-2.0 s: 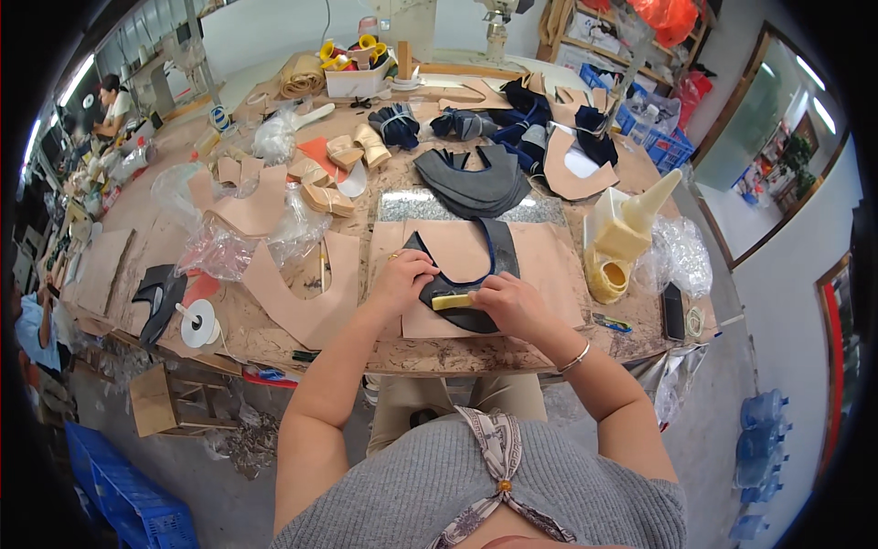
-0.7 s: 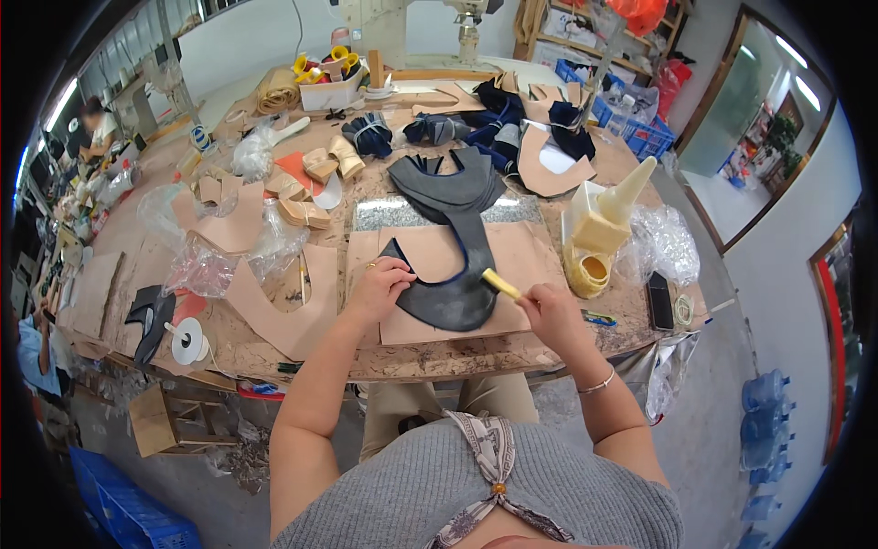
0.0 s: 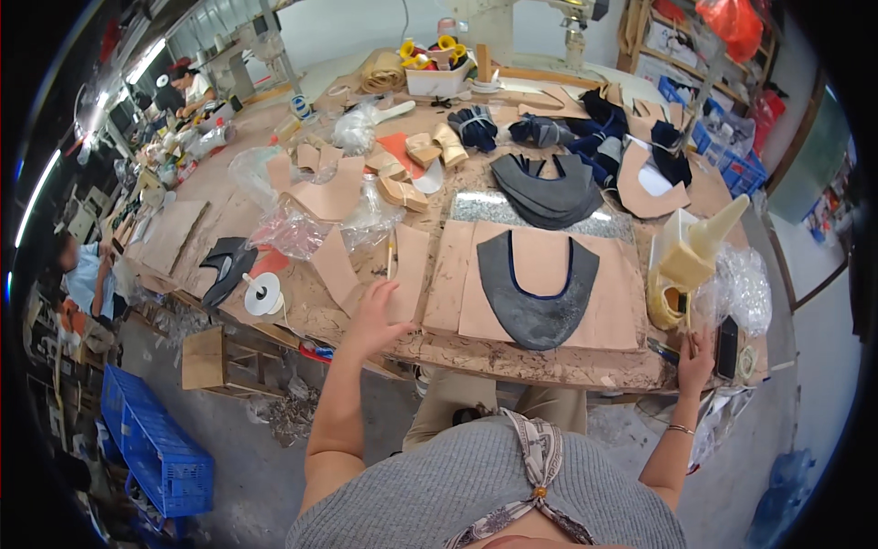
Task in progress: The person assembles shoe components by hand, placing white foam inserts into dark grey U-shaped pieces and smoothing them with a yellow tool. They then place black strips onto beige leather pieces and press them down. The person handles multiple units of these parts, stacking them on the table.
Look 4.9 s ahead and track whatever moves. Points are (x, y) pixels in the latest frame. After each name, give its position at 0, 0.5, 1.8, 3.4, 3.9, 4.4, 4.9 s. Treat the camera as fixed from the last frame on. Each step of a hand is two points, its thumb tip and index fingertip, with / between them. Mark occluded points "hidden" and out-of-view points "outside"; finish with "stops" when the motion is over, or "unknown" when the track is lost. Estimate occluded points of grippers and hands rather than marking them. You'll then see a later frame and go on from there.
white foam insert: hidden hidden (494, 321) (540, 321) (531, 317) stops
left hand: (410, 317)/(399, 284) (399, 296)/(397, 275) (456, 311)/(452, 317) (532, 353)/(528, 309) (523, 363)/(515, 308) (521, 342)/(510, 300) (491, 282)/(497, 270)
right hand: (686, 341)/(699, 323) (683, 327)/(692, 315) (502, 327)/(505, 320) (558, 317)/(569, 300) (535, 334)/(539, 317) (678, 337)/(687, 324) (683, 319)/(686, 317)

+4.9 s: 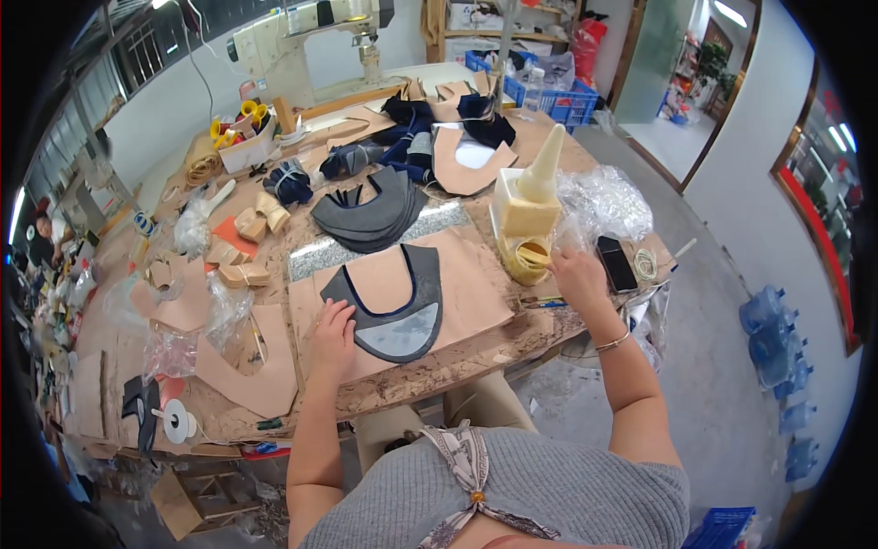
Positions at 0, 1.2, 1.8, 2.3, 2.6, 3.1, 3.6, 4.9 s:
yellow glue brush: (545, 259) (405, 329) (436, 311) (451, 305) (455, 310) (543, 255) (558, 260) (557, 271)
right hand: (554, 266)/(557, 262) (425, 321)/(425, 317) (456, 313)/(458, 309) (464, 311)/(470, 308) (467, 320)/(473, 317) (549, 272)/(554, 270) (576, 275)/(585, 261) (313, 417)/(295, 403)

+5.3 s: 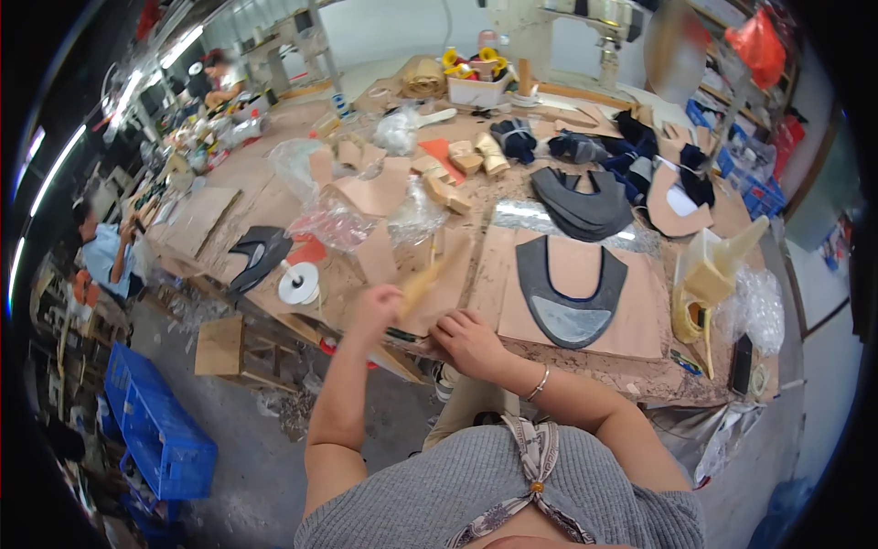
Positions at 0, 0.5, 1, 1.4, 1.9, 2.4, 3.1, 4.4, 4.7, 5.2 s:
beige U-shaped leather piece: (412, 295) (524, 297) (612, 287) (597, 297) (577, 316) (575, 316) (576, 313) (580, 297) (581, 298) (572, 305)
left hand: (391, 299)/(395, 296) (502, 387)/(502, 362) (548, 282)/(549, 260) (549, 277)/(548, 243) (536, 298)/(535, 270) (534, 303)/(526, 280) (535, 303)/(529, 257) (525, 249)/(516, 222) (528, 254)/(530, 237) (583, 318)/(580, 280)
right hand: (438, 355)/(434, 331) (515, 295)/(501, 284) (623, 271)/(609, 267) (607, 289)/(609, 280) (589, 309)/(601, 291) (586, 311)/(604, 290) (549, 340)/(553, 323) (542, 331)/(538, 325) (542, 330)/(539, 326) (610, 285)/(612, 275)

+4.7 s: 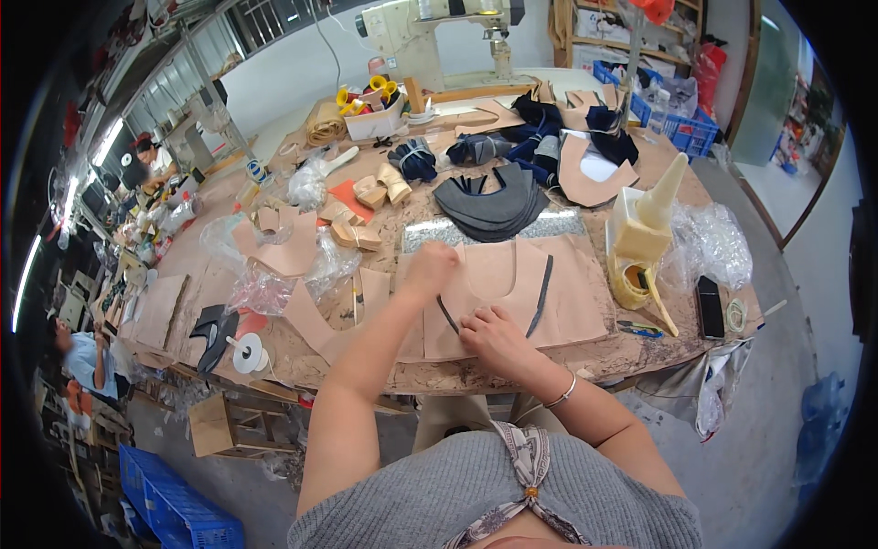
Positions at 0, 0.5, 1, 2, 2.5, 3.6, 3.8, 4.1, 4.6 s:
dark grey U-shaped shoe upper: (540, 302) (540, 302) (540, 302) (513, 301) stops
beige U-shaped leather piece: (491, 305) (480, 318) (485, 314) (467, 327) (489, 318) stops
left hand: (450, 269)/(448, 253) (514, 318)/(501, 282) (536, 337)/(509, 292) (444, 370)/(453, 365) (497, 316)/(488, 280) (524, 334)/(523, 304) (531, 359)/(525, 303) (532, 368)/(528, 303) (534, 369)/(528, 303)
right hand: (474, 342)/(471, 338) (534, 278)/(535, 266) (525, 262)/(527, 249) (532, 277)/(532, 260) (512, 283)/(522, 275) (530, 273)/(535, 270) (531, 269)/(538, 267) (533, 252)/(540, 252) (522, 279)/(525, 260)

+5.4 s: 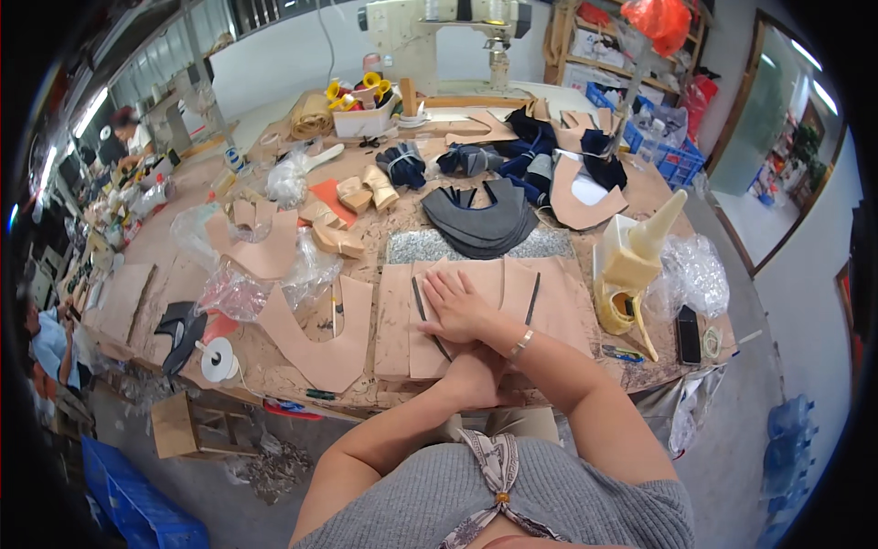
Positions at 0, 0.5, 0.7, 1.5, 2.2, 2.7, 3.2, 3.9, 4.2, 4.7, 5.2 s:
dark grey U-shaped shoe upper: (534, 299) (534, 299) (534, 299) (511, 207) (578, 229) hidden hidden hidden hidden hidden hidden
beige U-shaped leather piece: (476, 327) (465, 324) (584, 214) stops
dark grey U-shaped shoe upper: (479, 221) (479, 221) (479, 221) (479, 221) (479, 221) (484, 216) (449, 145) (487, 330) stops
clear plastic bag of white inserts: (263, 285) (263, 285) (263, 285) (263, 285) (263, 285) (263, 285) (263, 285) (263, 285) (263, 292) (260, 247) (261, 187)
left hand: (518, 400)/(517, 340) (517, 388)/(511, 327) (513, 380)/(503, 316) (478, 186)/(492, 173) (542, 240)/(548, 211) (488, 221)/(482, 214) (453, 195)/(455, 183) (448, 365)/(455, 357) (255, 311)/(239, 306) (226, 219)/(215, 214) (212, 101)/(209, 102)
right hand: (418, 327)/(426, 280) (482, 293)/(497, 259) (524, 279)/(539, 257) (539, 331)/(544, 320) (539, 334)/(545, 323) unknown

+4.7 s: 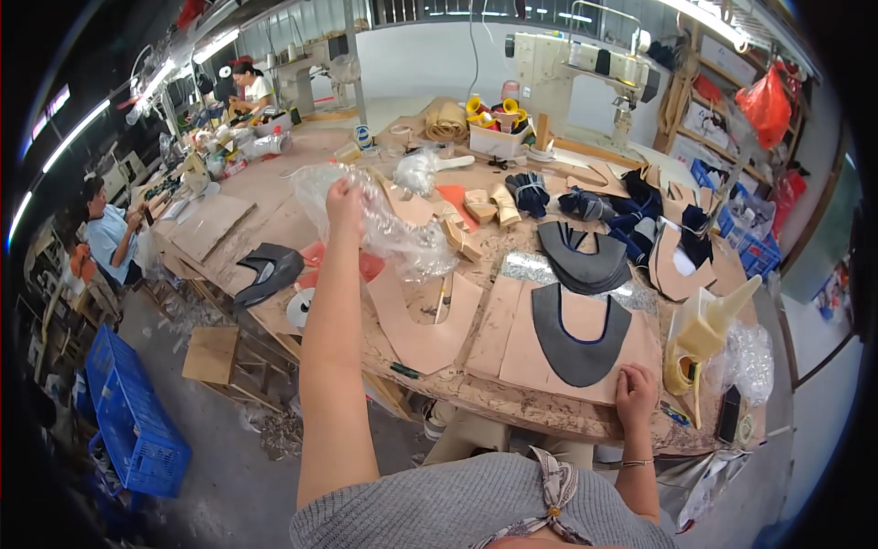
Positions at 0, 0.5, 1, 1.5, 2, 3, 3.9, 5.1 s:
clear plastic bag of white inserts: (384, 222) (406, 169) (460, 102) (528, 163) (552, 186) (373, 191) (381, 177) (398, 207)
left hand: (360, 185)/(348, 178) (382, 75)/(378, 75) outside (470, 5)/outside (540, 78)/(557, 77) (340, 219)/(332, 219) (384, 211)/(389, 206) (434, 301)/(418, 279)
right hand: (625, 375)/(626, 370) (626, 376)/(628, 372) (623, 377)/(625, 370) (622, 377)/(624, 372) (622, 377)/(624, 372) (622, 377)/(623, 372) (621, 377)/(623, 373) (748, 384)/(751, 389)

